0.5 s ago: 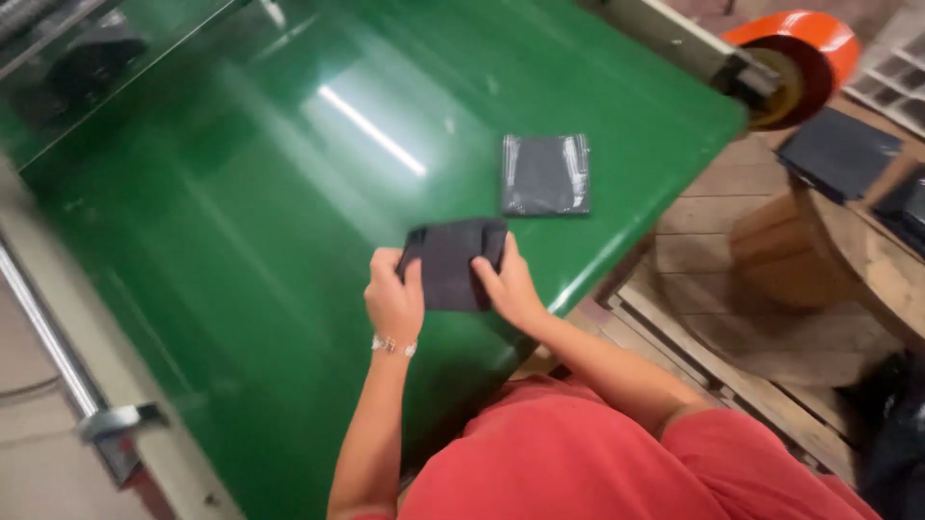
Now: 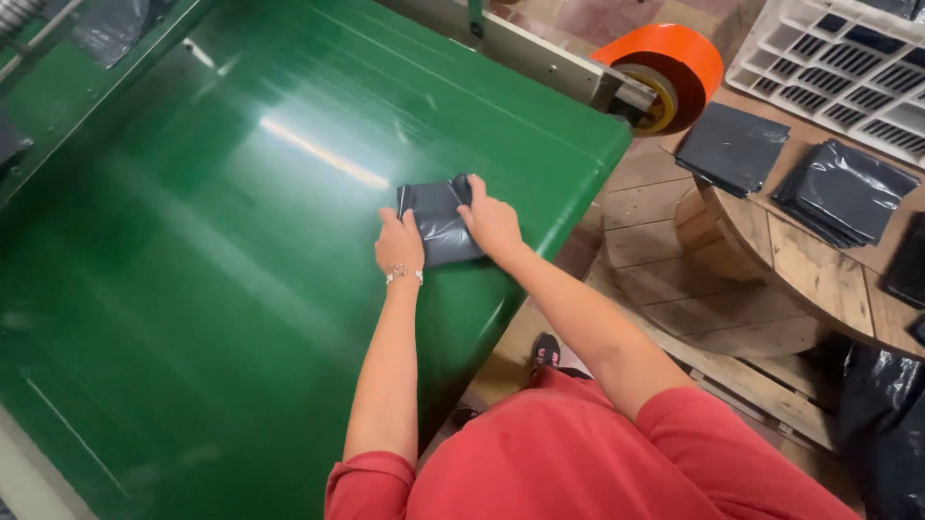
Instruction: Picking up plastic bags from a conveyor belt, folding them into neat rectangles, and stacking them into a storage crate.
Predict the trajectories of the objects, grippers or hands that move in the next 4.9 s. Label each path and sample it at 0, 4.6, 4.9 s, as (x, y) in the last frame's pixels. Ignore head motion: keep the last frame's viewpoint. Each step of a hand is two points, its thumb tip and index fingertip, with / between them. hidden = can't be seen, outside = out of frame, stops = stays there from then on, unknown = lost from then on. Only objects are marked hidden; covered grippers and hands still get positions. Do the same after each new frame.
left hand: (410, 211)/(397, 219) (400, 445)/(397, 439) (415, 441)/(409, 431)
right hand: (460, 207)/(471, 179) (462, 329)/(458, 327) (482, 311)/(479, 310)

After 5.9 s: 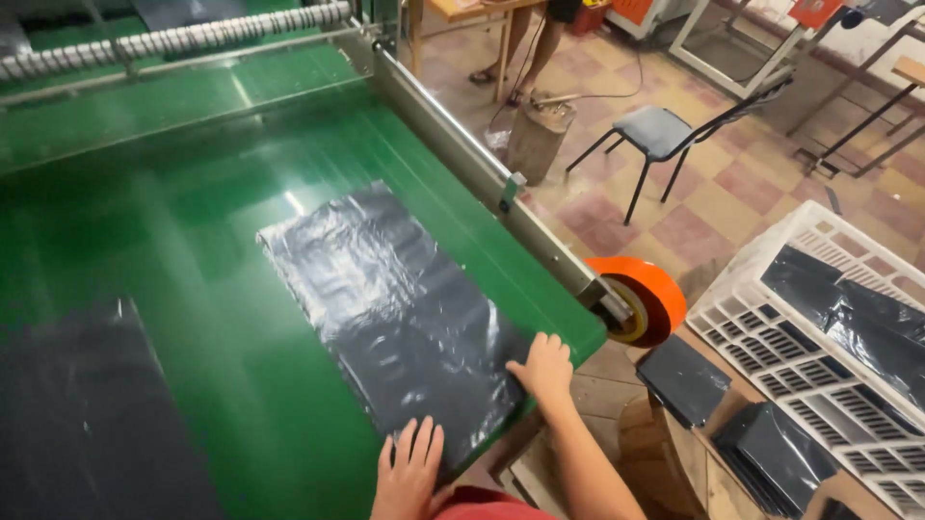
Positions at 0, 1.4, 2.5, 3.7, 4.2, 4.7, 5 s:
black plastic bag: (397, 325) (390, 335) (395, 354) (411, 368) (438, 355) stops
left hand: (458, 483)/(439, 427) (301, 306)/(292, 306) (278, 375)/(325, 361) (400, 449)/(397, 435) (406, 350)/(388, 363) (404, 386)/(368, 375) outside
right hand: (506, 367)/(539, 349) (417, 268)/(424, 260) (466, 336)/(460, 338) (399, 443)/(386, 420) (461, 363)/(450, 359) (478, 392)/(476, 381) outside

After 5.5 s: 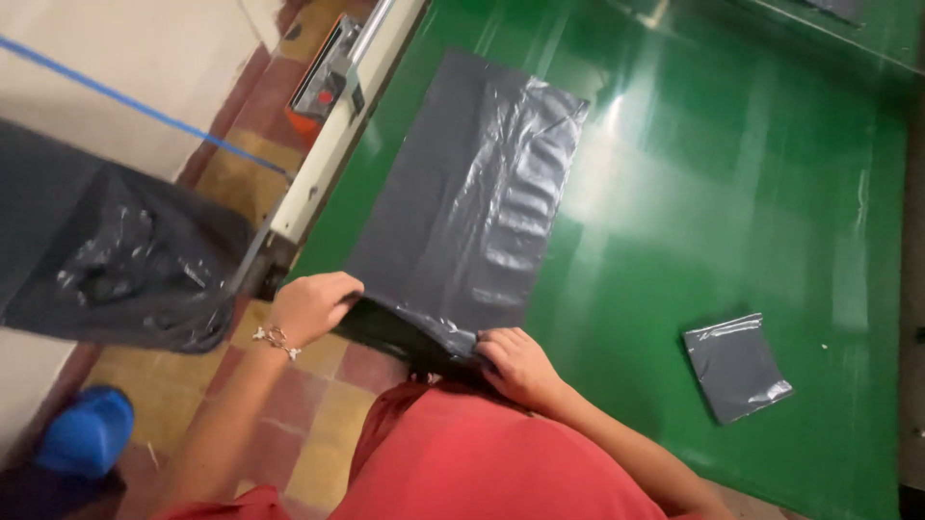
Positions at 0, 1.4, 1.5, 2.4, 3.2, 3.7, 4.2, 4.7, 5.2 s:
black plastic bag: (465, 209) (497, 154) (494, 157) (477, 179) (475, 227) (487, 216) (632, 303) (709, 343) (696, 339)
left hand: (348, 302)/(359, 292) (465, 62)/(485, 103) (440, 43)/(472, 100) (490, 173)/(480, 129) (470, 206)/(458, 235) (478, 186)/(461, 176) (655, 273)/(644, 259) (732, 318)/(717, 307) (715, 322)/(705, 303)
right hand: (478, 367)/(475, 349) (562, 110)/(575, 91) (558, 125)/(565, 107) (473, 175)/(504, 139) (454, 275)/(443, 250) (505, 220)/(500, 222) (661, 344)/(700, 336) (768, 381)/(798, 380) (764, 385)/(798, 389)

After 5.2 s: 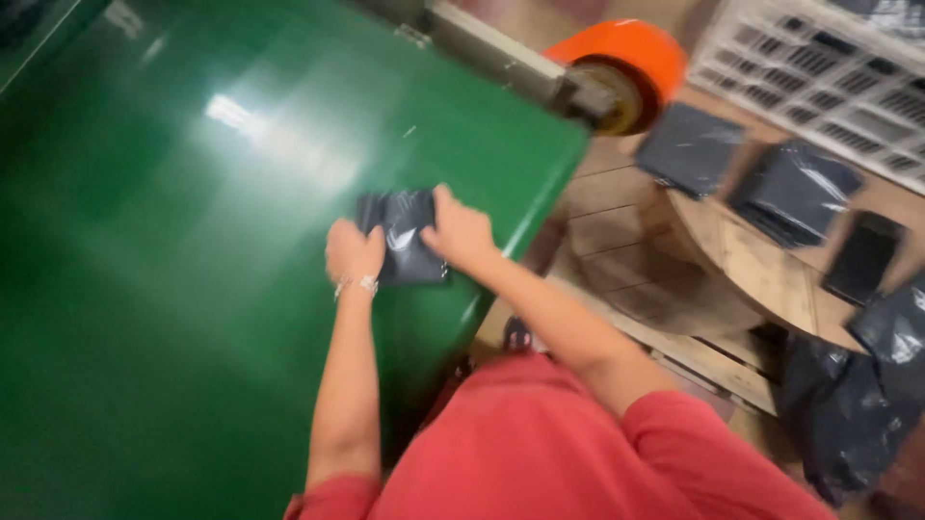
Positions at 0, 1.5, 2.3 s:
black plastic bag: (402, 235) (794, 190) (781, 193)
left hand: (376, 231)/(356, 233) (757, 174)/(745, 170) (814, 165)/(768, 156)
right hand: (426, 231)/(439, 196) (842, 192)/(854, 193) (808, 199)/(820, 207)

